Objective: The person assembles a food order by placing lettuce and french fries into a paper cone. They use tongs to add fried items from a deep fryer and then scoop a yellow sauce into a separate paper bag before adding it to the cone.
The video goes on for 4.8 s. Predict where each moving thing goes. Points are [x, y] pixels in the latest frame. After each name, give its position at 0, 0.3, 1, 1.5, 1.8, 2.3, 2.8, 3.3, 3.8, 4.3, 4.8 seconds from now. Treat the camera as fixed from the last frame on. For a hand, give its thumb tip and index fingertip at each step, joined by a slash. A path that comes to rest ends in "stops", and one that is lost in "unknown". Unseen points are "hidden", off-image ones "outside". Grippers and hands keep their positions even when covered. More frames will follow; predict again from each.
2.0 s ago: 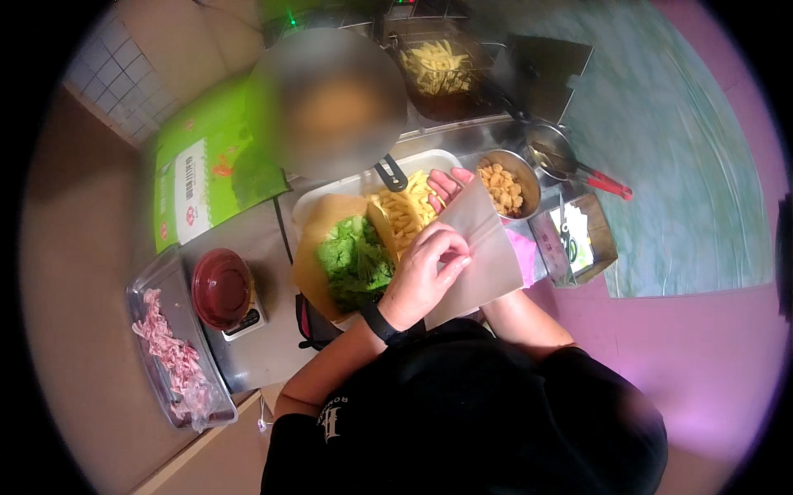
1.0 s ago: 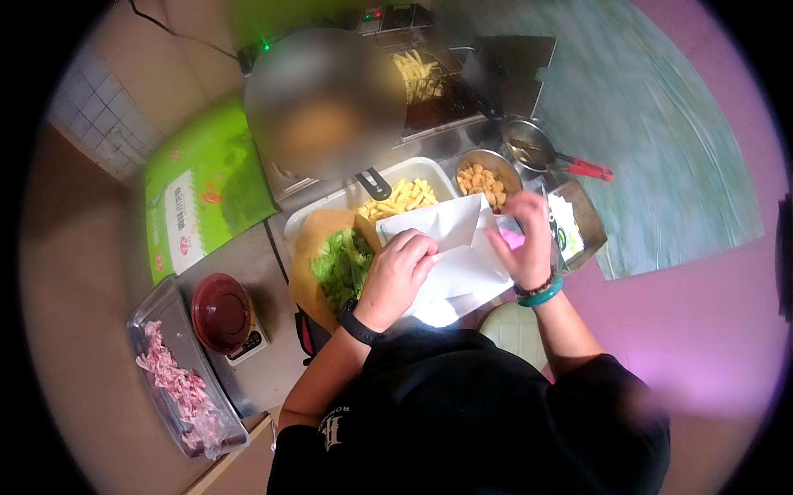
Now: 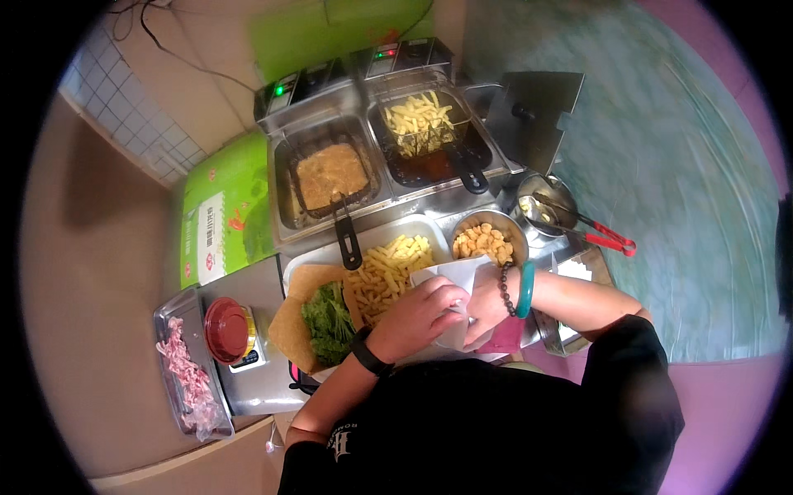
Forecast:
white paper bag: [456, 297] [451, 292] [419, 272] [416, 259] [418, 261] [421, 266] [419, 274] [418, 278] [414, 282] [408, 283] [412, 293]
silver wire fry basket: [421, 121] [421, 121] [418, 83] [427, 121] [423, 125] [424, 148] [436, 184] [442, 190] [448, 193] [444, 193] [430, 199]
left hand: [458, 314]/[456, 304] [432, 298]/[427, 291] [406, 266]/[409, 260] [407, 257]/[407, 255] [405, 259]/[407, 253] [408, 271]/[411, 261] [409, 296]/[409, 286] [429, 303]/[431, 293] [410, 300]/[404, 298] [413, 298]/[398, 299] [402, 295]/[382, 279]
right hand: [463, 342]/[456, 323] [468, 298]/[467, 299] [460, 149]/[449, 151] [469, 210]/[457, 209] [473, 213]/[459, 211] [495, 274]/[480, 267] [487, 309]/[484, 292] [486, 309]/[484, 290] [484, 311]/[483, 295] [481, 315]/[479, 297] [474, 320]/[470, 303]

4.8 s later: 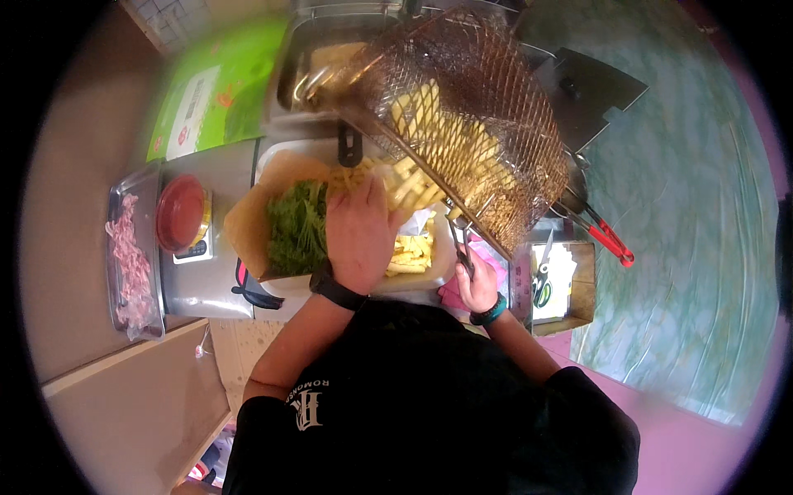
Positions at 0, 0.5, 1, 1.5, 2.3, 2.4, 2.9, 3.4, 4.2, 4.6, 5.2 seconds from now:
white paper bag: [409, 213] [406, 225] [387, 224] [388, 221] [391, 216] [391, 217] [384, 220] [390, 214] [391, 218] [390, 219] [390, 225]
silver wire fry basket: [452, 124] [425, 125] [421, 128] [411, 156] [466, 131] [480, 141] [449, 151] [475, 55] [464, 41] [456, 41] [474, 42]
left hand: [396, 212]/[379, 187] [395, 218]/[386, 175] [347, 194]/[353, 184] [370, 183]/[379, 159] [373, 174]/[367, 176] [374, 175]/[368, 177] [373, 177]/[372, 172] [376, 176]/[371, 179] [378, 183]/[375, 184] [378, 181]/[376, 183] [383, 180]/[381, 180]
right hand: [458, 266]/[460, 247] [448, 266]/[451, 254] [438, 273]/[441, 253] [441, 286]/[441, 269] [440, 278]/[445, 258] [446, 283]/[449, 261] [459, 273]/[464, 249] [535, 129]/[502, 109] [540, 53]/[505, 46] [529, 57]/[494, 53] [410, 208]/[405, 193]

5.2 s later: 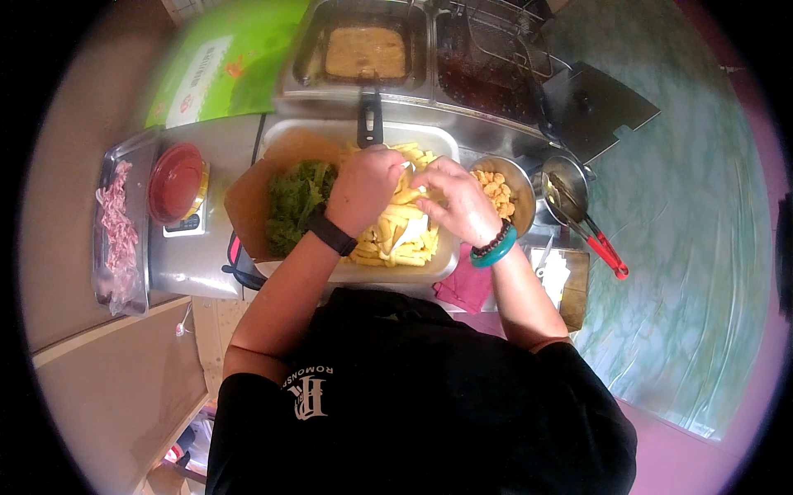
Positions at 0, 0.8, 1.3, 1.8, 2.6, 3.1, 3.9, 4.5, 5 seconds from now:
left hand: [399, 166]/[396, 167] [403, 170]/[400, 170] [405, 174]/[403, 172] [406, 181]/[404, 176] [400, 180]/[397, 178] [399, 179]/[397, 176] [396, 169]/[394, 171] [383, 186]/[375, 188] [364, 194]/[357, 195]
right hand: [424, 198]/[421, 183] [426, 201]/[426, 196] [430, 205]/[431, 200] [430, 190]/[429, 184] [552, 175]/[557, 169] [447, 209]/[445, 197] [417, 229]/[419, 190] [460, 218]/[455, 201] [460, 218]/[455, 217]

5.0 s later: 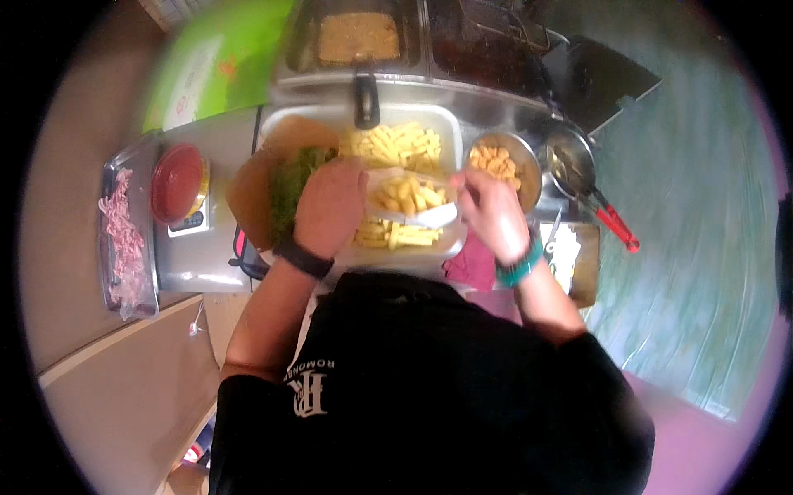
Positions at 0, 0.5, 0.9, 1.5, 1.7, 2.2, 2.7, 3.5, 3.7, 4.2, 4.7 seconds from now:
white paper bag: [410, 197] [403, 206] [403, 206] [403, 206] [408, 204] [406, 188] [235, 236] [270, 232] [246, 245] stops
black wire fry basket: [359, 38] [359, 38] [359, 38] [359, 38] [359, 38] [359, 38] [359, 38] [359, 38] [357, 36] [349, 20] [355, 13]
brown paper box with lettuce: [290, 187] [290, 187] [290, 187] [290, 187] [290, 187] [290, 187] [290, 187] [290, 187] [293, 194] [320, 182] [329, 180]
left hand: [364, 175]/[357, 177] [370, 188]/[364, 188] [376, 188]/[371, 190] [374, 186]/[371, 193] [379, 191]/[376, 193] [318, 247]/[287, 178] [195, 263]/[192, 243] [223, 245]/[212, 225] [259, 216]/[251, 200] [305, 210]/[286, 179] [318, 222]/[319, 211]
right hand: [464, 194]/[459, 193] [444, 210]/[439, 201] [423, 194]/[414, 182] [426, 231]/[421, 218] [436, 222]/[430, 214] [414, 209]/[415, 194] [197, 258]/[202, 254] [351, 86]/[369, 60] [395, 86]/[374, 88] [388, 90]/[375, 94] [395, 102]/[379, 100]

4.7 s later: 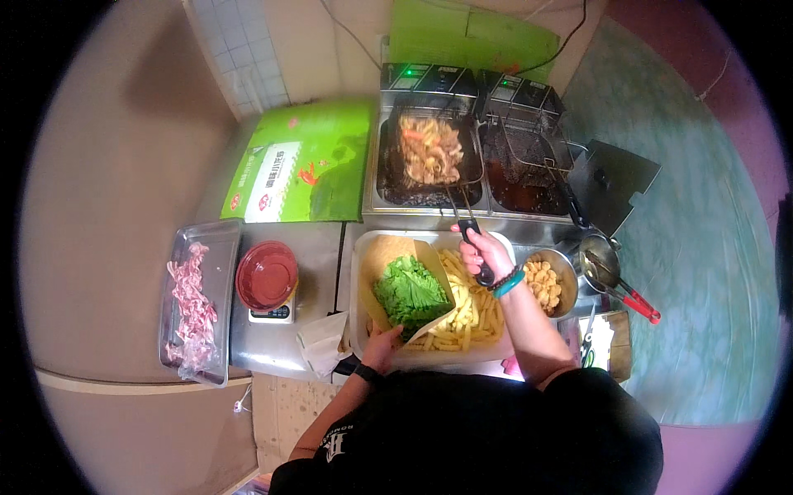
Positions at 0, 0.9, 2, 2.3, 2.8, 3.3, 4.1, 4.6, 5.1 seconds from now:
sausage: [419, 137] [437, 161] [426, 167] [433, 188] [432, 189] [431, 182] [428, 172] [422, 175] hidden
left hand: [400, 325]/[399, 316] [392, 323]/[382, 309] [382, 318]/[380, 307] [384, 320]/[372, 305] [386, 323]/[378, 307] [382, 318]/[373, 305] [379, 315]/[375, 305] [378, 312]/[376, 301] [377, 311]/[373, 299]
right hand: [470, 231]/[457, 229] [465, 238]/[456, 233] [456, 255]/[450, 246] stops

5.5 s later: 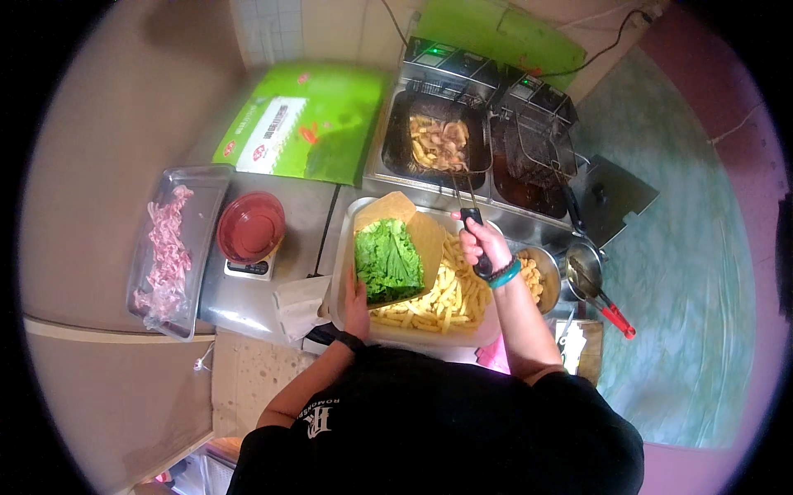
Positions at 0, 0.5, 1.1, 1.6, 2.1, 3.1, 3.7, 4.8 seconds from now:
black wire fry basket: [444, 137] [459, 128] [443, 191] [404, 213] [400, 211] [440, 123] [434, 132] [434, 132]
brown paper box with lettuce: [392, 255] [394, 253] [392, 253] [393, 249] [398, 250] [399, 266] [391, 272] [376, 267]
sausage: hidden hidden hidden [367, 280] [367, 280] [367, 280] [367, 280] [345, 311]
left hand: [362, 284]/[354, 271] [363, 283]/[358, 270] [358, 280]/[357, 272] [355, 279]/[358, 268] [357, 285]/[358, 275] [357, 289]/[365, 269] [358, 295]/[352, 271] [332, 303]/[335, 277]
right hand: [471, 220]/[459, 216] [471, 251]/[459, 244] [453, 303]/[460, 286] [449, 313]/[456, 297] [451, 312]/[455, 294] [470, 147]/[446, 142] [407, 282]/[405, 272] [362, 304]/[351, 294]

